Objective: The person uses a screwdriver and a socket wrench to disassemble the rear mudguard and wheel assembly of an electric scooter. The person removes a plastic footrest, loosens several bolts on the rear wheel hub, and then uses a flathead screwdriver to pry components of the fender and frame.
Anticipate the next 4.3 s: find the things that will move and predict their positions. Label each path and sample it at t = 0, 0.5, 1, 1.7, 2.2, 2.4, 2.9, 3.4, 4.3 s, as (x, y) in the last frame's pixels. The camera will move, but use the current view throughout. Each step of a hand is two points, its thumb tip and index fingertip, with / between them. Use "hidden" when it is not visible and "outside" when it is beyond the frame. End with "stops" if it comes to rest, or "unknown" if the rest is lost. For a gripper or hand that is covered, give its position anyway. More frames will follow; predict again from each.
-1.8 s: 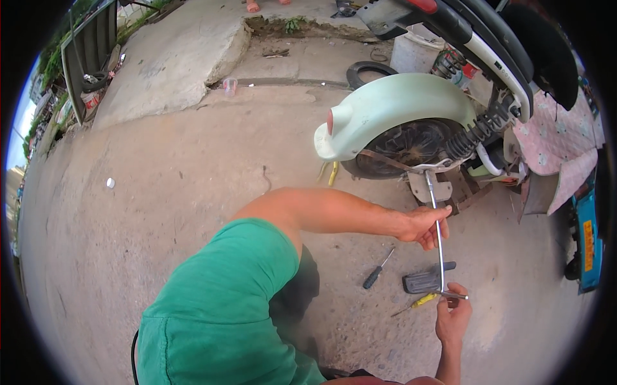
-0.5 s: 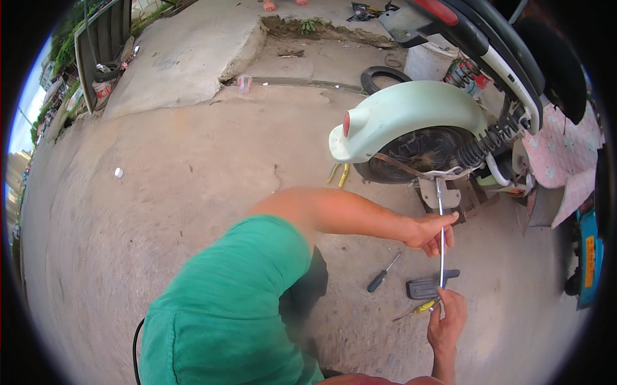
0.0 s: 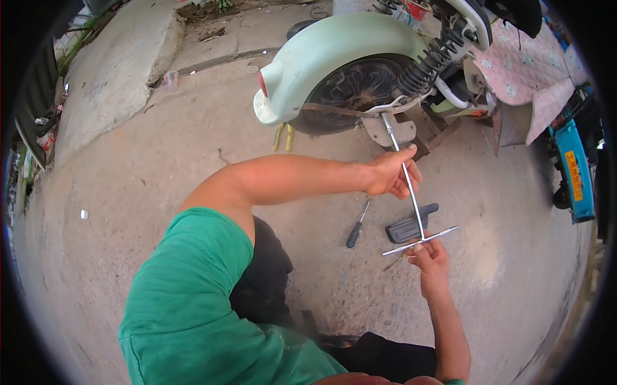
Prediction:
left hand: (410, 146)/(417, 179) (409, 145)/(417, 178) (410, 147)/(418, 180) (411, 146)/(419, 179) (410, 147)/(418, 180) (411, 148)/(419, 181) (409, 158)/(415, 192) (402, 150)/(411, 184) (403, 149)/(410, 182)
right hand: (419, 245)/(419, 232) (429, 237)/(398, 248) (429, 248)/(425, 245) (422, 243)/(409, 239) (426, 251)/(421, 255) (422, 247)/(424, 237) (409, 259)/(418, 231) (417, 237)/(407, 222) (405, 243)/(415, 215)

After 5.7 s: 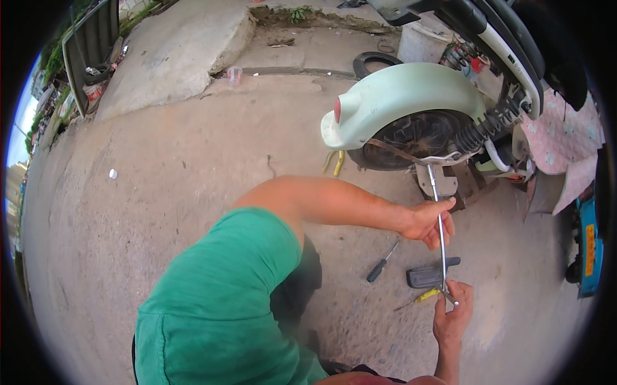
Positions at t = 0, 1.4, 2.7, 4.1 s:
chrome T-handle socket wrench: (442, 236) (440, 238) (440, 239) (451, 253)
left hand: (450, 199)/(449, 234) (450, 199)/(450, 234) (450, 199)/(451, 232) (427, 172)/(423, 158)
right hand: (446, 297)/(453, 281) (445, 299)/(435, 301) (444, 296)/(445, 290) (443, 299)/(439, 288)

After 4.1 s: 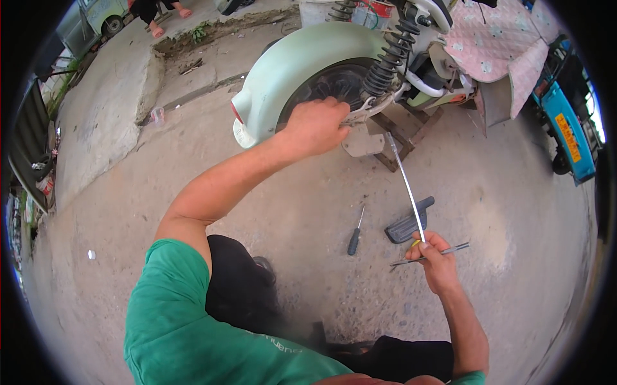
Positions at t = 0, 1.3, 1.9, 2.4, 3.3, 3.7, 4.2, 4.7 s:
chrome T-handle socket wrench: (411, 196) (396, 199) (428, 168) (433, 155) (394, 215) (388, 232) (370, 241) (391, 241)
dark-handled flathead screwdriver: (357, 231) (357, 231) (357, 231) (357, 231) (357, 230) (358, 222) (358, 184) (391, 167)
metal mudguard bracket with plate: (360, 140) (289, 158) (302, 157) stops
left hand: (347, 129)/(339, 118) (306, 171)/(302, 161) (345, 189)/(346, 176) (354, 193)/(351, 185) (346, 252)/(357, 241) (353, 247)/(352, 241) (353, 209)/(353, 202) (376, 205)/(387, 179)
right hand: (423, 244)/(415, 236) (417, 240)/(408, 234) (450, 204)/(436, 203) (451, 188)/(438, 186) (405, 236)/(397, 236) (395, 257)/(388, 256) (361, 278)/(366, 265) (386, 175)/(371, 181)

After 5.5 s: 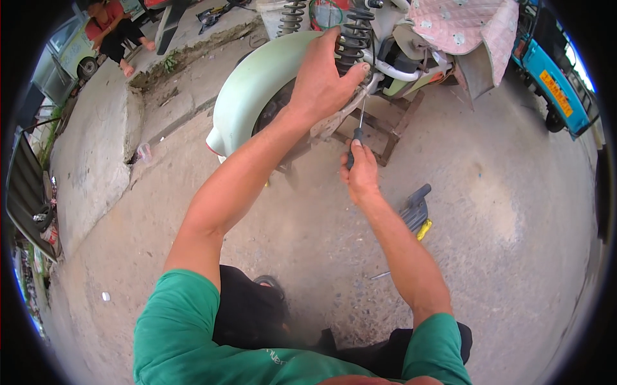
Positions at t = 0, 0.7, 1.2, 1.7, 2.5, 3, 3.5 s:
dark-handled flathead screwdriver: (360, 132) (363, 129) (351, 123) (367, 127) (385, 125) (399, 188) (373, 264)
right hand: (355, 141)/(347, 146) (353, 140)/(347, 147) (338, 130)/(336, 138) (370, 136)/(354, 136) (390, 133)/(382, 143) (400, 198)/(402, 207) (376, 270)/(380, 274)

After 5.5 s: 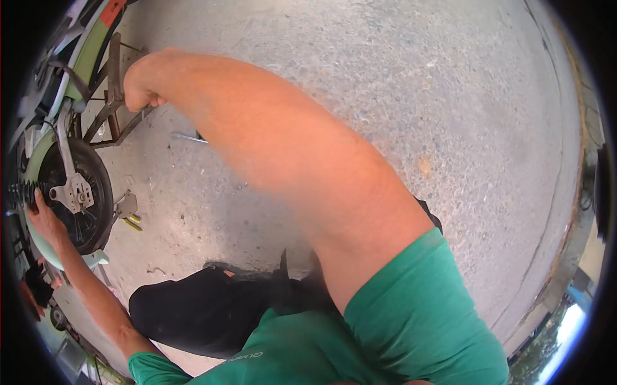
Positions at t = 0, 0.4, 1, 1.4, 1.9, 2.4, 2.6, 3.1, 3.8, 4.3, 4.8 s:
dark-handled flathead screwdriver: (147, 109) (129, 117) (144, 114) (136, 144) (175, 166) (179, 217) stops
steel spanner: hidden hidden hidden hidden hidden (103, 244) (103, 244) (116, 243) (131, 265) (76, 256) (83, 244)
right hand: (139, 109)/(146, 104) (136, 112)/(142, 110) (146, 105)/(157, 101) (142, 136)/(146, 131) (191, 165)/(184, 151) (174, 180)/(177, 169) (144, 171)/(147, 161) (131, 169)/(134, 162) (88, 158)/(93, 152) (57, 184)/(54, 172) (50, 190)/(50, 179)

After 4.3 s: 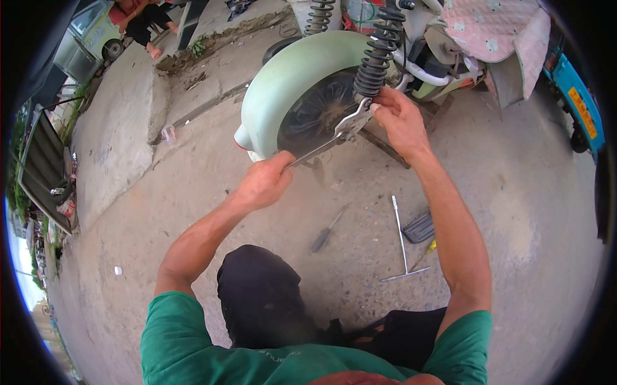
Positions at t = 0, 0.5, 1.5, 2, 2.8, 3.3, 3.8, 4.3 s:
steel spanner: (310, 154) (317, 157) (318, 159) (317, 155) (316, 144) (319, 154) (319, 159) (284, 217)
left hand: (291, 171)/(292, 166) (299, 182)/(300, 173) (312, 181)/(309, 177) (307, 176)/(305, 175) (293, 151)/(290, 146) (301, 176)/(301, 166) (308, 178)/(311, 167) (297, 224)/(297, 224)
right hand: (374, 107)/(374, 92) (367, 95)/(367, 86) (364, 96)/(367, 90) (364, 97)/(367, 90) (359, 96)/(363, 86) (361, 96)/(363, 89) (365, 97)/(369, 92) (374, 103)/(378, 95)

